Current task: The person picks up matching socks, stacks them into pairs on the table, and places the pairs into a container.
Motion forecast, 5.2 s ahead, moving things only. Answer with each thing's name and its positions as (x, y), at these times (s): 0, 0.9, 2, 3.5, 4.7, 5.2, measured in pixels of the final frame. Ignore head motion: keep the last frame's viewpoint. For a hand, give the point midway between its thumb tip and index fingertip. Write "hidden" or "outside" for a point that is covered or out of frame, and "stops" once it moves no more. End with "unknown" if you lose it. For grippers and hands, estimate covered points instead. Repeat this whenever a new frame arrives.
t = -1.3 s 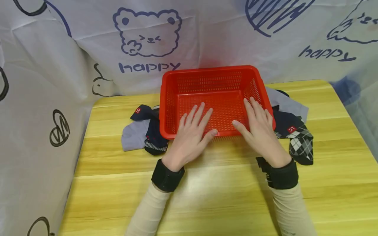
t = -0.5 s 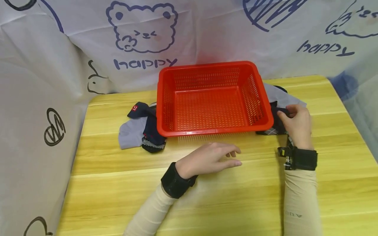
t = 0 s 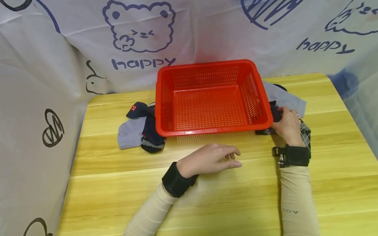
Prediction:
navy sock with red logo: (276, 113) (278, 113) (281, 86) (218, 152) (220, 161) (218, 156)
left hand: (237, 159) (235, 158) (219, 132) (223, 147) (212, 149) (210, 143)
right hand: (267, 115) (281, 111) (290, 83) (234, 146) (228, 153) (226, 147)

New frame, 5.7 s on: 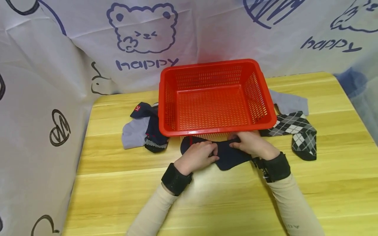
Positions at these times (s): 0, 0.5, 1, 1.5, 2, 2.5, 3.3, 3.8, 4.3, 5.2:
navy sock with red logo: (224, 154) (217, 157) (211, 153) (208, 153) stops
navy sock with red logo: (152, 119) (152, 119) (152, 119) (152, 119) (152, 119) (153, 121) (142, 119) (140, 121) (184, 143) (214, 166)
left hand: (215, 156) (208, 156) (195, 155) (197, 155) (145, 110) (153, 112) (131, 107) (128, 106) (178, 129) (218, 149)
right hand: (226, 140) (218, 149) (226, 152) (225, 152) (225, 151) (223, 147) (224, 147) (222, 149) (209, 145) (227, 156)

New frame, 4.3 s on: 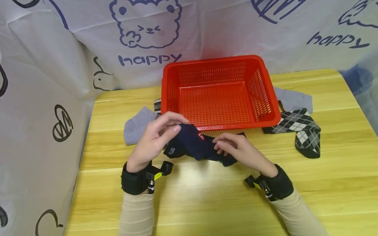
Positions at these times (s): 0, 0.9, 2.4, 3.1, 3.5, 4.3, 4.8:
navy sock with red logo: (188, 140) (217, 163) (224, 163) (224, 156) (222, 155) (221, 152) (220, 151)
left hand: (182, 126) (221, 146) (215, 157) (203, 150) (201, 148) (198, 136) (196, 136)
right hand: (213, 143) (230, 154) (234, 151) (242, 145) (240, 143) stops

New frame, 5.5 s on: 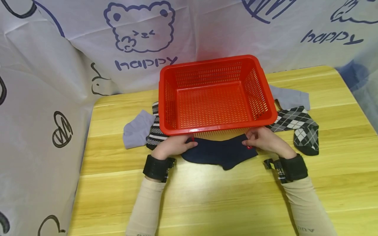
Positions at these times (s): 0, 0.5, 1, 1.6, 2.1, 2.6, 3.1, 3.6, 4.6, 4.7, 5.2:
left hand: (198, 137) (202, 138) (211, 151) (204, 158) (208, 155) (213, 160) (200, 156) (197, 157) (213, 149) (213, 148) (212, 145)
right hand: (241, 141) (242, 142) (238, 147) (239, 145) (238, 146) (223, 161) (227, 161) (235, 157) (229, 144) (232, 144) (232, 142)

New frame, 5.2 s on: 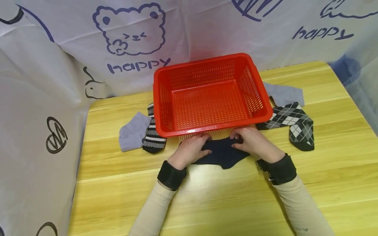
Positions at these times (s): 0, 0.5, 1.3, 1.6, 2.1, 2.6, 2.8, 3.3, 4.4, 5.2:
navy sock with red logo: (220, 152) (221, 158) (219, 158) (219, 157) (216, 155) (216, 154) (214, 154) (212, 153) (213, 156) (213, 161)
left hand: (209, 145) (206, 146) (199, 146) (192, 148) (179, 145) (180, 148) (180, 153) (177, 152) (204, 146) (201, 149)
right hand: (229, 141) (229, 142) (237, 141) (241, 144) (243, 145) (241, 147) (229, 156) (222, 162) (216, 150) (217, 151)

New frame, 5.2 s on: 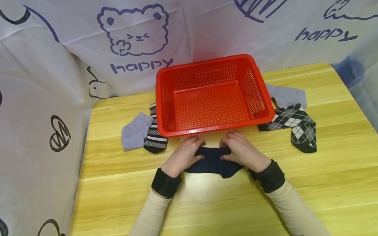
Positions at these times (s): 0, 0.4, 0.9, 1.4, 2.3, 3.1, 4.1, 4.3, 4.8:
navy sock with red logo: (214, 161) (215, 166) (214, 159) (209, 115) (210, 107) stops
left hand: (202, 149) (200, 157) (194, 150) (184, 110) (185, 99) (194, 95) (192, 110) stops
right hand: (219, 151) (221, 156) (221, 150) (219, 107) (219, 99) (220, 93) (219, 106) stops

